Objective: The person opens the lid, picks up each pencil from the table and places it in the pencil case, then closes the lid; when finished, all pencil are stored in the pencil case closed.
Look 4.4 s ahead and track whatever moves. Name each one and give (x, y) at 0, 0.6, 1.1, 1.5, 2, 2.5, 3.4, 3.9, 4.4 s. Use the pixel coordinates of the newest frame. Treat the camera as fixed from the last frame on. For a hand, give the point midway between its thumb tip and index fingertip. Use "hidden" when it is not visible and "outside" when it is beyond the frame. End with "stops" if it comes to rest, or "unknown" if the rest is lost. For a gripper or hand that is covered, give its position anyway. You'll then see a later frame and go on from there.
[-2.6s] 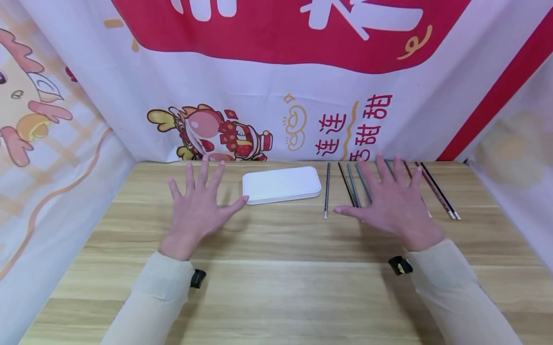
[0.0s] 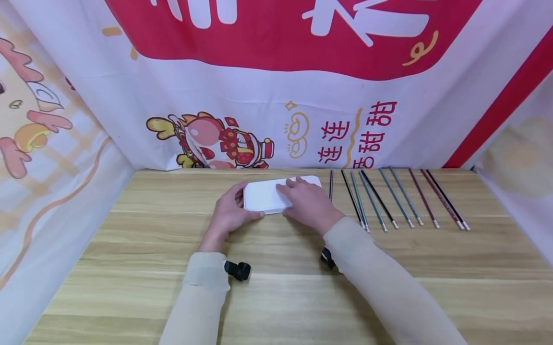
right hand: (275, 199) (274, 203) (272, 203) (273, 205) (276, 200) (274, 201) (273, 201) (301, 196) (312, 194)

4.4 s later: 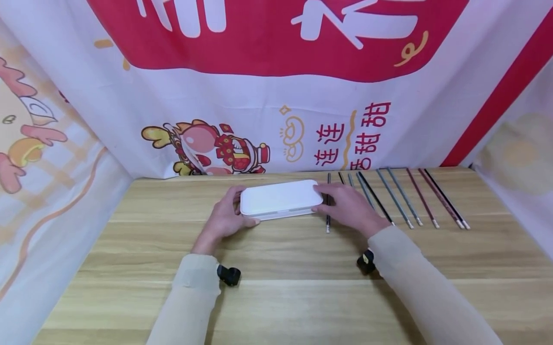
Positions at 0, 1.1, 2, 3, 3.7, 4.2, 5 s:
right hand: (309, 197) (305, 165) (305, 162) (336, 177) (373, 201) (411, 204) (465, 218)

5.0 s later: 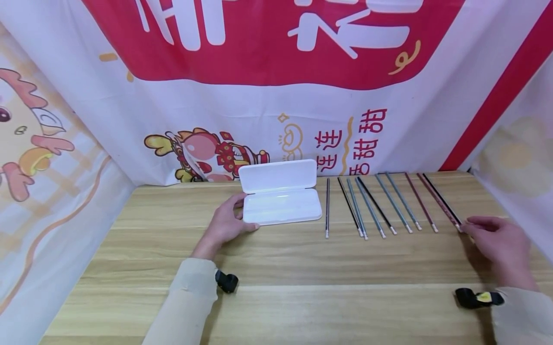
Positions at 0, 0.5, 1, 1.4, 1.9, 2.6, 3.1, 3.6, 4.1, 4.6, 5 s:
black pencil: (444, 200) (445, 201) (443, 200) (444, 200) (441, 199) (436, 185) (386, 182) (336, 189) (302, 198) (286, 199) (282, 202)
right hand: (463, 222) (461, 224) (460, 226) (459, 225) (462, 225) (451, 214) (406, 205) (366, 204) (336, 204) (318, 195) (312, 195)

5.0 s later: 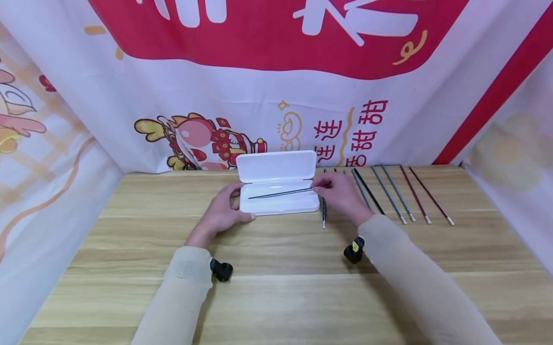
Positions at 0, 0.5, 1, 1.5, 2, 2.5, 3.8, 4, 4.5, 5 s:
right hand: (310, 187) (304, 189) (303, 190) (302, 192) (303, 192) (313, 186) (409, 201) (419, 203) (444, 211) (444, 213)

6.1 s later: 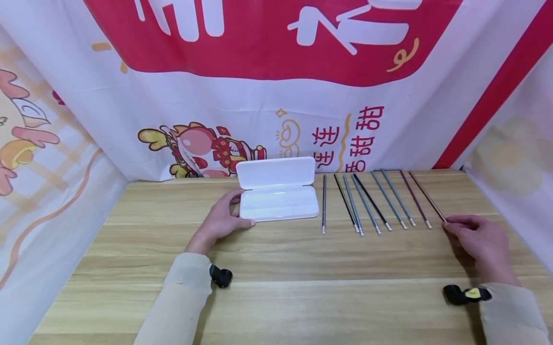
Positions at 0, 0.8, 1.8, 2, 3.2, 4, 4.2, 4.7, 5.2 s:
red pencil: (429, 197) (429, 198) (431, 198) (431, 198) (421, 184) (394, 181) (383, 188) (362, 202) (354, 205)
right hand: (443, 221) (443, 223) (442, 224) (442, 224) (437, 213) (414, 209) (405, 211) (388, 218) (381, 221)

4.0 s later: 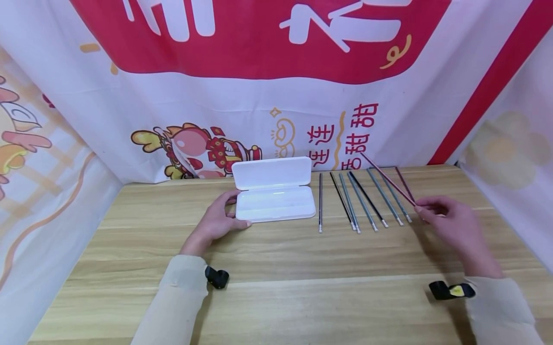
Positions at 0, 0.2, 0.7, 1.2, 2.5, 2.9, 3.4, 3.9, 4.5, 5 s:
red pencil: (388, 178) (378, 186) (357, 200) (349, 204) (303, 192) (287, 195) (277, 198) (272, 201) stops
right hand: (410, 206) (400, 208) (384, 215) (377, 218) (330, 196) (313, 195) (303, 194) (298, 195) stops

